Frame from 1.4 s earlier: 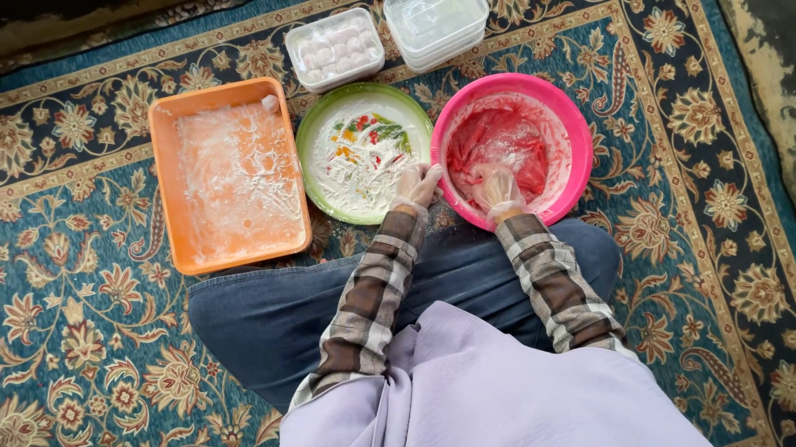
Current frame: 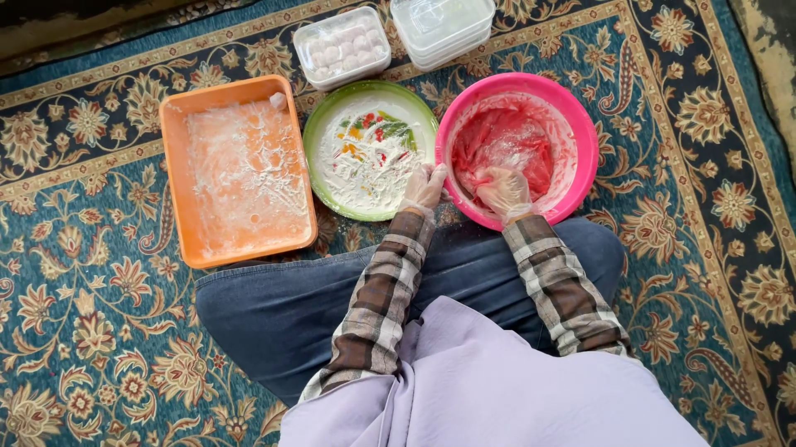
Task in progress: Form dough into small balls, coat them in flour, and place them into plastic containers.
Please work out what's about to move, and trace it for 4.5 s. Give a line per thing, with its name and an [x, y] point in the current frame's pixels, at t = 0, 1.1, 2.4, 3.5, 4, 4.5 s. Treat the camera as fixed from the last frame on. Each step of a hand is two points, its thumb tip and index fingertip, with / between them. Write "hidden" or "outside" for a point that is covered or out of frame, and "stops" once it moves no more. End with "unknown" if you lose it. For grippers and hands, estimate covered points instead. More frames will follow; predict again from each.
small piece of red dough: hidden [494, 176] [397, 179] [399, 186] [372, 188] [383, 195]
left hand: [446, 166]/[445, 178] [445, 169]/[446, 178] [416, 222]/[404, 220] [325, 216]/[313, 215] [386, 183]/[377, 181] [399, 207]/[385, 186]
right hand: [476, 197]/[472, 188] [491, 178]/[496, 168] [404, 177]/[399, 164] [407, 180]/[399, 170] [391, 198]/[382, 170] [371, 210]/[381, 165]

